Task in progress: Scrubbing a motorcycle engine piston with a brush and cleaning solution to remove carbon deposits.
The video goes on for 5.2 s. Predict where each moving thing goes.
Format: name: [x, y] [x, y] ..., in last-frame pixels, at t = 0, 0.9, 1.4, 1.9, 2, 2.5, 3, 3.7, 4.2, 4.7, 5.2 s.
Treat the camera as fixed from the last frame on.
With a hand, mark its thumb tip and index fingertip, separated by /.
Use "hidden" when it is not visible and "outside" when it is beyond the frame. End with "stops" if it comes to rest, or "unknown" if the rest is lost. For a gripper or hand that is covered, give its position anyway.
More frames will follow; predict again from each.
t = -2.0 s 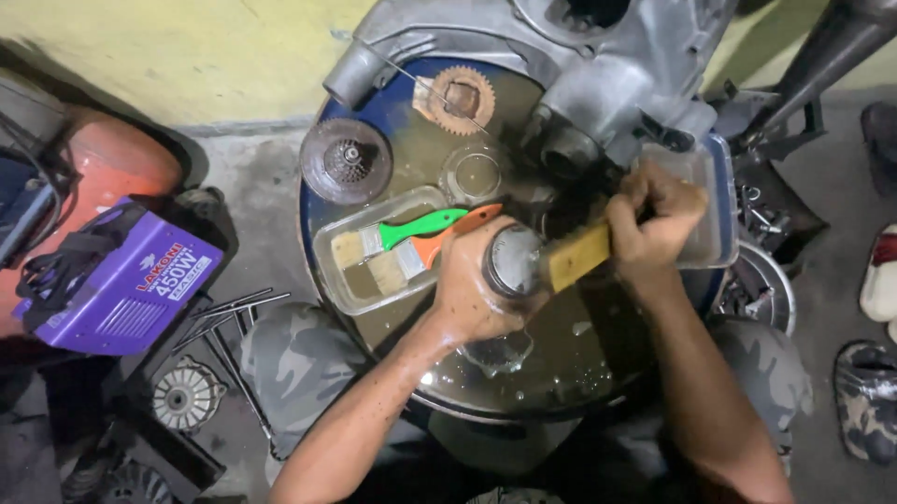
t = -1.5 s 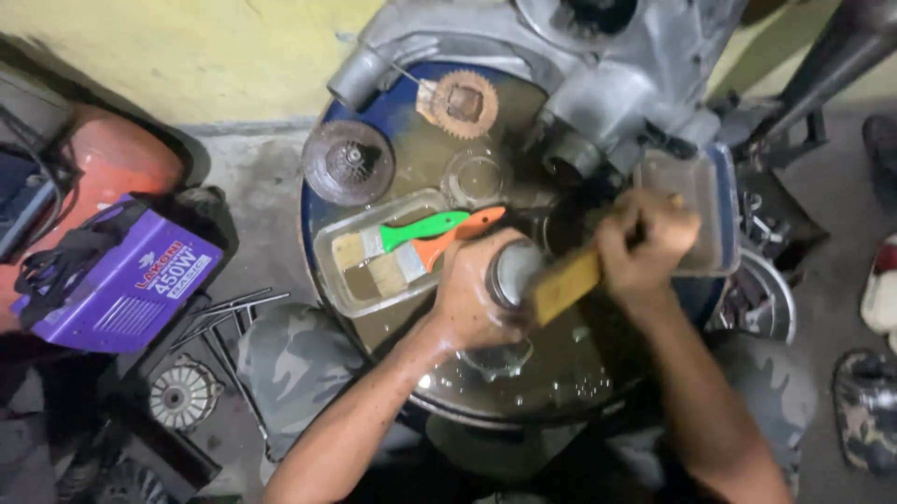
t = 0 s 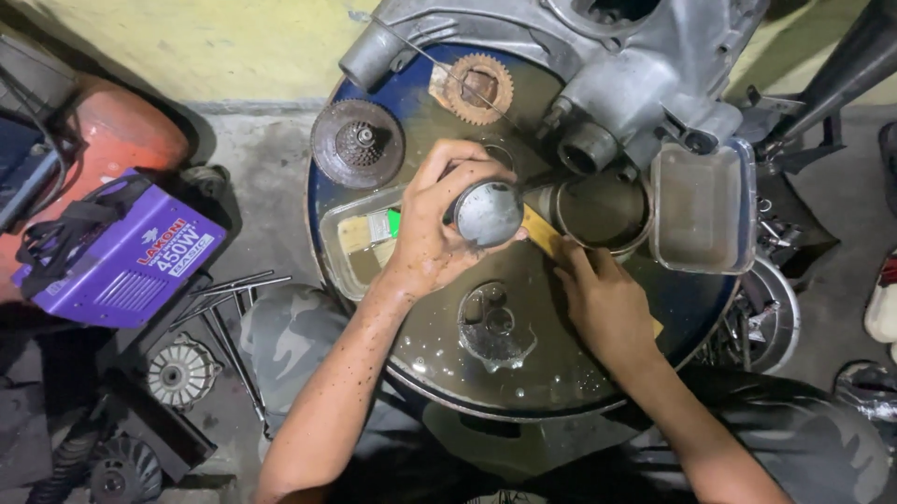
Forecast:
metal engine piston: [488, 214] [481, 219] [504, 233] [496, 217] [494, 214] [511, 228] [512, 244] [511, 267] [515, 253] [514, 240] [514, 240]
wire brush with yellow wooden handle: [558, 246] [541, 239] [564, 207] [569, 247] [576, 242] [560, 255] [590, 220] [579, 248] [551, 281] [587, 225] [584, 224]
left hand: [531, 236]/[512, 177] [516, 246]/[515, 194] [524, 242]/[516, 211] [532, 240]/[516, 193] [529, 238]/[513, 193] [535, 250]/[536, 211] [534, 242]/[527, 216] [543, 307]/[539, 253] [553, 297]/[542, 247] [551, 278]/[532, 212] [551, 275]/[542, 224]
right hand: [565, 274]/[568, 245] [568, 265]/[559, 227] [586, 184]/[616, 197] [606, 183]/[618, 217] [600, 179]/[620, 211] [600, 196]/[602, 227] [637, 168]/[644, 197] [587, 188]/[605, 220] [559, 214]/[576, 239] [624, 165]/[636, 198] [619, 165]/[630, 193]

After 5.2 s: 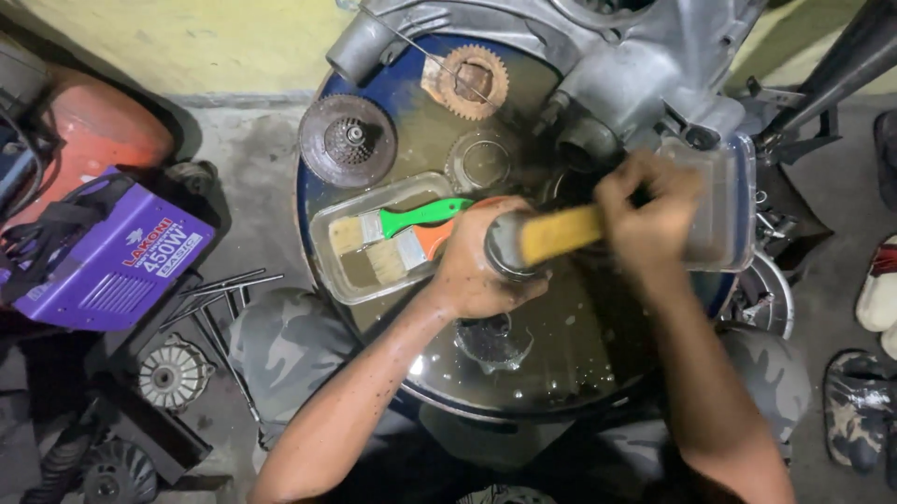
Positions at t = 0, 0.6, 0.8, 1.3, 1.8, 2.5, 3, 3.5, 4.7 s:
wire brush with yellow wooden handle: [582, 228] [570, 235] [587, 230] [559, 267] [563, 265] [595, 226] [586, 241] [577, 272] [588, 249]
left hand: [548, 282]/[539, 230] [547, 263]/[538, 217] [545, 295]/[540, 227] [549, 279]/[536, 218] [560, 273]/[539, 219] [530, 283]/[526, 205] [537, 272]/[529, 208] [539, 296]/[530, 225] [554, 288]/[541, 223]
right hand: [617, 168]/[628, 196] [609, 168]/[617, 204] [627, 172]/[637, 208] [595, 204]/[601, 217] [593, 197]/[608, 229] [624, 174]/[645, 203] [615, 183]/[636, 214] [601, 199]/[618, 229] [621, 189]/[641, 217]

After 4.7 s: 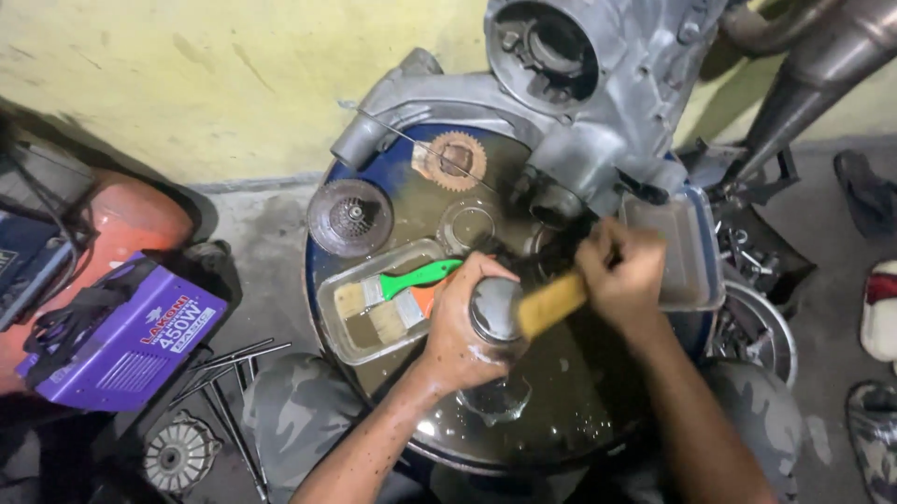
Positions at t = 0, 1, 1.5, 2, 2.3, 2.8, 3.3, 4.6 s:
metal engine piston: [495, 309] [504, 309] [492, 306] [491, 317] [491, 313] [476, 290] [495, 299] [485, 292]
wire brush with yellow wooden handle: [565, 297] [531, 346] [564, 288] [569, 291] [571, 286] [559, 286] [552, 298] [543, 285]
left hand: [534, 333]/[517, 277] [539, 323]/[528, 281] [532, 333]/[518, 278] [523, 355]/[514, 292] [514, 355]/[509, 283] [520, 316]/[506, 266] [534, 333]/[525, 281] [520, 308]/[506, 266]
right hand: [586, 243]/[607, 265] [551, 272]/[555, 298] [578, 237]/[595, 264] [595, 237]/[614, 267] [603, 230]/[617, 262] [594, 237]/[606, 268] [574, 245]/[590, 269] [551, 234]/[569, 261]

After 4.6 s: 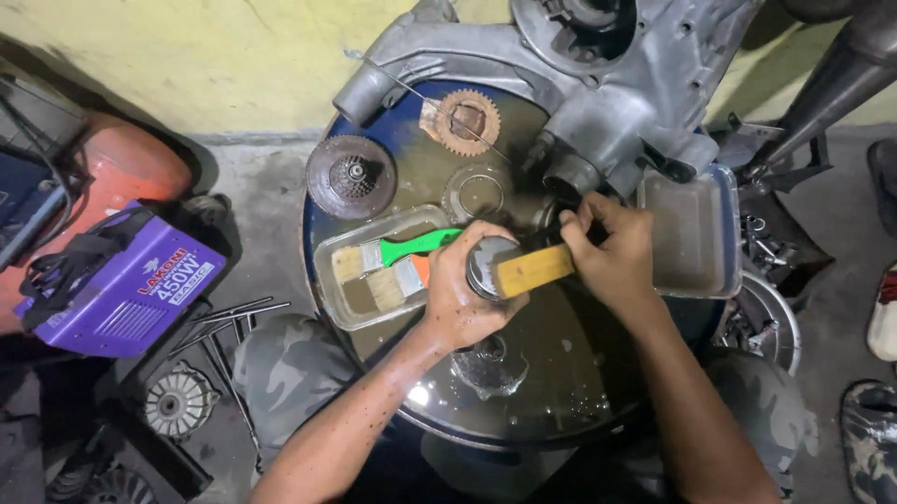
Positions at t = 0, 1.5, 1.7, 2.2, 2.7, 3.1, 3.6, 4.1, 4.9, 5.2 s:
metal engine piston: [491, 267] [496, 279] [506, 282] [503, 276] [499, 271] [480, 254] [493, 269] [441, 230] [447, 237] [450, 237]
wire brush with yellow wooden handle: [552, 263] [549, 212] [539, 213] [532, 214] [524, 219] [543, 220] [570, 277] [556, 282] [559, 272] [562, 273]
left hand: [526, 286]/[515, 241] [533, 280]/[507, 248] [529, 283]/[519, 252] [513, 269]/[512, 246] [510, 271]/[506, 242] [492, 269]/[488, 229] [513, 298]/[510, 245] [480, 240]/[455, 199] [485, 249]/[461, 207] [485, 247]/[461, 207]
right hand: [566, 210]/[583, 239] [537, 271]/[581, 203] [508, 297]/[572, 210] [502, 290]/[561, 220] [498, 293]/[550, 227] [560, 241]/[566, 212] [585, 207]/[594, 240] [575, 316]/[577, 265] [573, 308]/[570, 273] [583, 321]/[585, 287]

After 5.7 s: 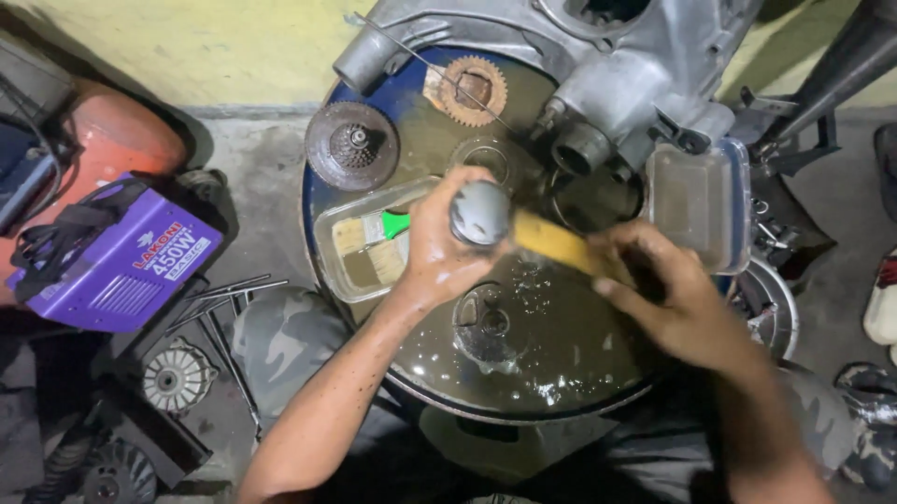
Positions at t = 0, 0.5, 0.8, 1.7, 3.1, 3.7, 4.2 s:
metal engine piston: [479, 214] [481, 218] [483, 220] [494, 232] [500, 251] [503, 253] [503, 257]
wire brush with yellow wooden handle: [577, 253] [549, 217] [560, 216] [550, 216] [523, 219] stops
left hand: [519, 248]/[498, 191] [510, 240]/[497, 195] [507, 249]/[497, 199] [508, 259]/[510, 207] [523, 295]/[510, 241] [535, 296]/[520, 244] [512, 299]/[492, 255]
right hand: [599, 284]/[591, 250] [565, 239]/[569, 212] [579, 242]/[581, 205] [562, 243]/[576, 213] [532, 237]/[551, 214] [538, 236]/[555, 215] [534, 239]/[548, 218]

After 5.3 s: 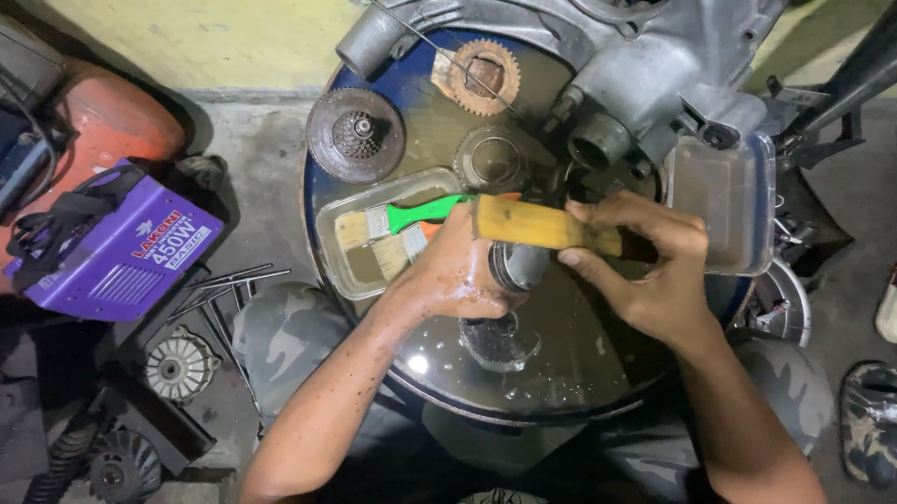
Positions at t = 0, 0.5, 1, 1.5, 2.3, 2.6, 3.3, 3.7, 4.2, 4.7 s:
metal engine piston: [519, 263] [515, 263] [508, 273] [489, 198] [497, 195] [485, 221] [490, 239] [515, 228] [518, 242] [512, 229]
wire brush with yellow wooden handle: [551, 227] [555, 222] [533, 253] [598, 165] [604, 149] [573, 186] [569, 180] [570, 178] [577, 197] [554, 266]
left hand: [536, 297]/[524, 252] [546, 295]/[526, 252] [526, 279]/[521, 229] [521, 232]/[508, 170] [463, 162]/[526, 180] [445, 160]/[518, 185] [472, 193]/[526, 209] [558, 270]/[542, 200] [547, 266]/[533, 211] [548, 270]/[531, 201]
right hand: [559, 243]/[575, 224] [565, 248]/[590, 226] [549, 277]/[564, 247] [612, 212]/[629, 168] [602, 208]/[627, 154] [588, 223]/[601, 182] [593, 207]/[598, 184] [595, 203]/[601, 184] [601, 209]/[607, 190] [576, 271]/[584, 249]

